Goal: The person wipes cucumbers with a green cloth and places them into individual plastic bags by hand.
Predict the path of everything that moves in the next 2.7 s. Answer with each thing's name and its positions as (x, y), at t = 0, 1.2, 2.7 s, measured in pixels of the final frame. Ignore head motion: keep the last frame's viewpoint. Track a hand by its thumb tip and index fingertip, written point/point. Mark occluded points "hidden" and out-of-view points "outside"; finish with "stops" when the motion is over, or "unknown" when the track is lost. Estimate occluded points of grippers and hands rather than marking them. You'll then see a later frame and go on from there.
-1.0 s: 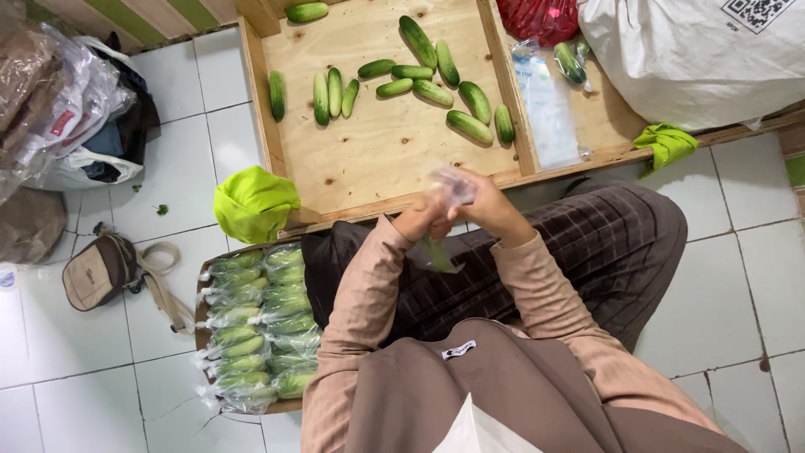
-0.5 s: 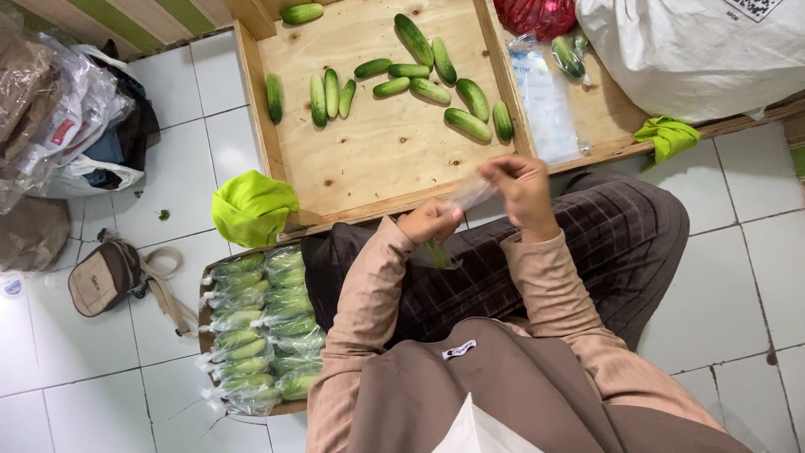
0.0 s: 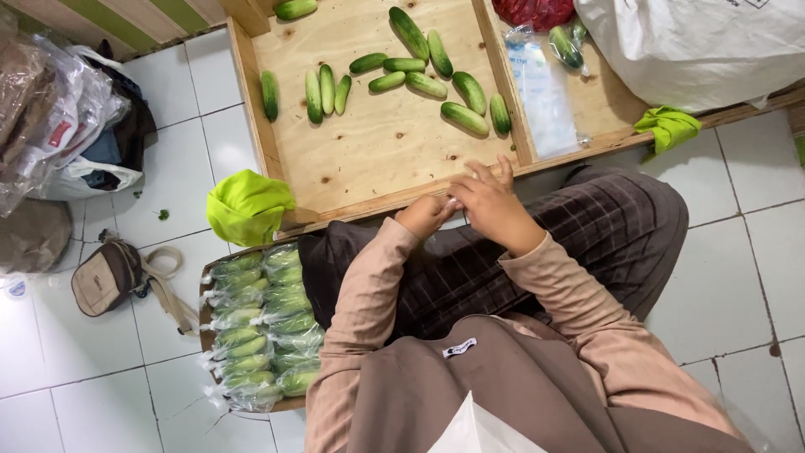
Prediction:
clear plastic bag with cucumber: (449, 211) (493, 194) (471, 192)
left hand: (460, 202)/(451, 215) (484, 204)/(477, 198) (465, 183)/(464, 183)
right hand: (466, 202)/(450, 190) (527, 184)/(514, 174) (480, 200)/(478, 189)

